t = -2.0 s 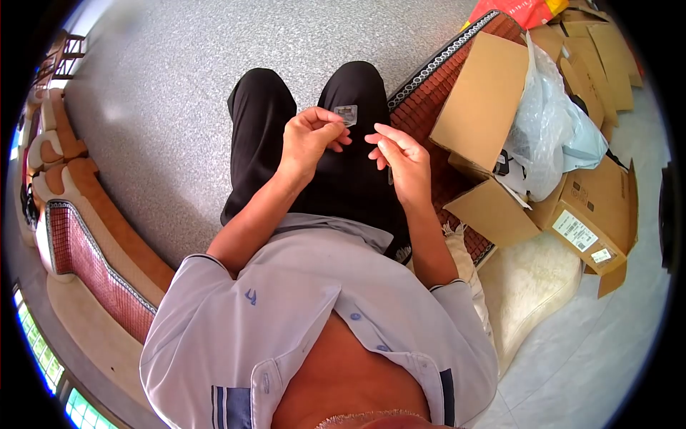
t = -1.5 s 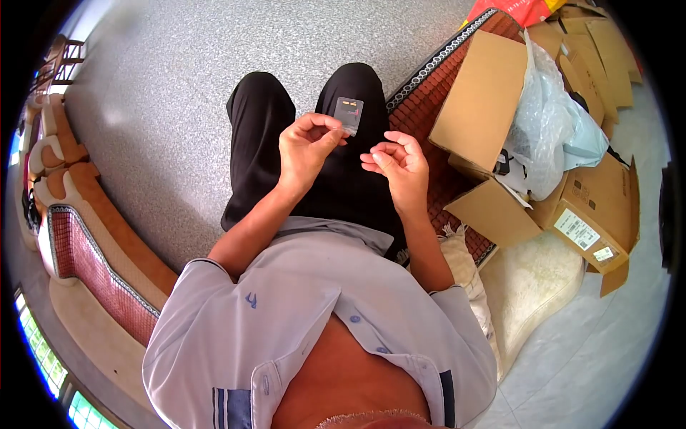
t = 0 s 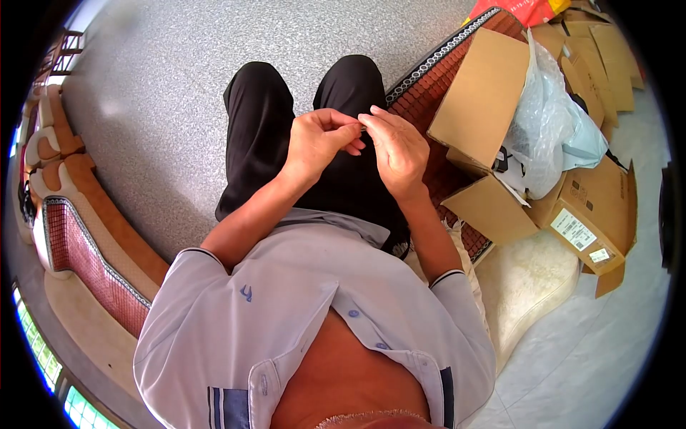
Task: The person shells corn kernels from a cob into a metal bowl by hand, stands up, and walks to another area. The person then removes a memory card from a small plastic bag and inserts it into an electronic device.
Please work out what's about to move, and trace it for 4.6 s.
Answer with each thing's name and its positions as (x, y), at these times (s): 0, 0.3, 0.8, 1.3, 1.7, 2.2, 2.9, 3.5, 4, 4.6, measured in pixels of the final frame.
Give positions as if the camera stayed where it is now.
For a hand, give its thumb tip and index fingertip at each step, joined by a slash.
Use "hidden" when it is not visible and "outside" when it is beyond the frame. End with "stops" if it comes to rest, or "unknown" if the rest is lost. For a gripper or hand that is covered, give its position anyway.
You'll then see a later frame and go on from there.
small clear memory card case: (362, 128) (367, 123) (362, 116) (374, 121) (374, 113) (376, 109) (381, 131) (406, 155) (418, 168) (426, 175)
clear plastic zip bag: hidden hidden (397, 165) (397, 165) (397, 165) (397, 165) (397, 165) (397, 165) (397, 165) (419, 162)
left hand: (356, 126)/(358, 127) (361, 124)/(362, 124) (361, 123)/(364, 123) (362, 119)/(370, 118) (361, 115)/(365, 112) (364, 112)/(365, 104) (373, 129)/(375, 122) (387, 146)/(386, 143) (391, 155)/(389, 148) (402, 170)/(397, 161)
right hand: (372, 124)/(372, 117) (378, 123)/(380, 116) (379, 129)/(378, 125) (388, 125)/(388, 119) (390, 118)/(390, 109) (395, 112)/(399, 105) (393, 129)/(394, 124) (396, 149)/(399, 146) (432, 166)/(429, 166) (430, 175)/(433, 169)

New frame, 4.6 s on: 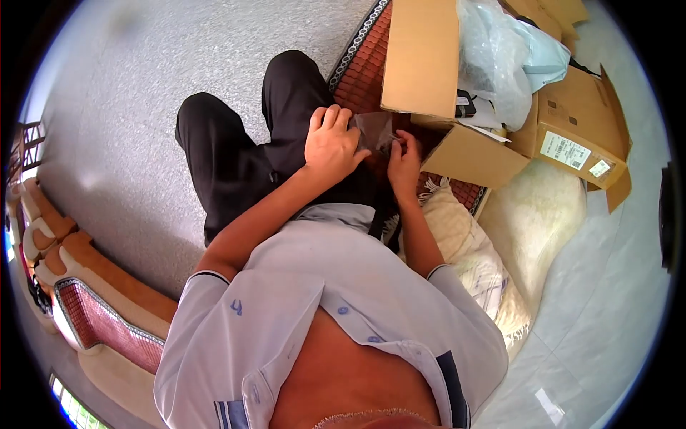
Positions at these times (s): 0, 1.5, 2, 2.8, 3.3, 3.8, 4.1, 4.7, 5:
small clear memory card case: (394, 143) hidden hidden (362, 149) hidden hidden hidden hidden hidden
clear plastic zip bag: (373, 131) (322, 107) (297, 103) (349, 85) (348, 138) (274, 97) hidden hidden hidden
tiny black memory card: hidden hidden hidden (271, 116) (246, 109) hidden hidden hidden hidden
left hand: (363, 145)/(355, 138) (293, 125)/(284, 96) (241, 102)/(284, 89) (236, 99)/(288, 79) (196, 103)/(259, 67) (162, 58)/(216, 27) (99, 57)/(138, 23) unknown
right hand: (398, 141)/(399, 134) (356, 109)/(343, 114) (339, 96)/(331, 104) (395, 87)/(374, 91) (362, 137)/(367, 116) (211, 59)/(207, 49) (132, 41)/(132, 39) unknown

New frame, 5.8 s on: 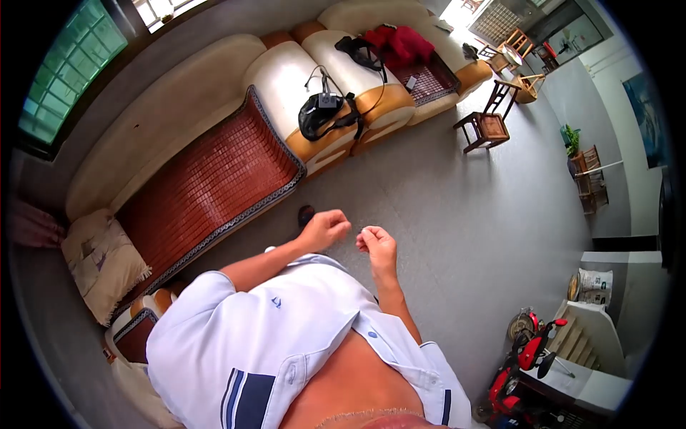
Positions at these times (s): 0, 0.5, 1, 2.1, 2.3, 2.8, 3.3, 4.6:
black electronic device with cap and cables: (326, 104) (326, 103) (325, 108) (326, 77) (325, 73) (325, 73) (328, 73) (329, 83)
left hand: (346, 223)/(344, 228) (333, 108)/(316, 103) (335, 105)/(315, 104) (334, 76)/(315, 55) (334, 71)/(314, 51) (333, 72)/(314, 51) (334, 72)/(315, 52) (321, 70)/(319, 71)
right hand: (364, 232)/(361, 233) (395, 167)/(392, 168) (415, 110)/(413, 112) (339, 53)/(340, 56) (338, 47)/(339, 49) (337, 46)/(339, 49) (338, 48)/(340, 50) (330, 71)/(334, 64)

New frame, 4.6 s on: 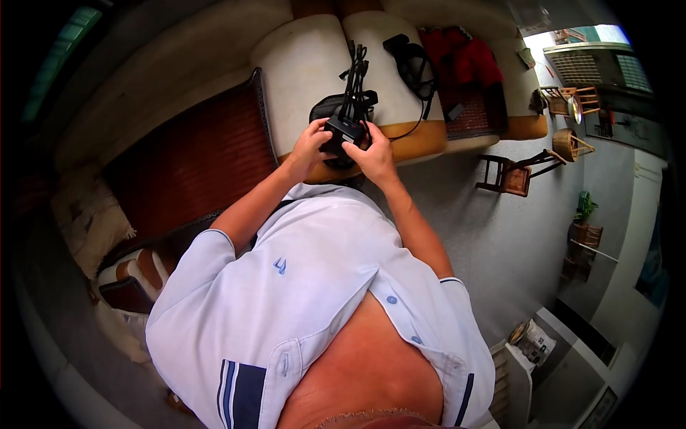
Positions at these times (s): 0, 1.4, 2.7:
right hand: (345, 145)/(357, 124) (339, 156)/(351, 130) (337, 160)/(345, 136)

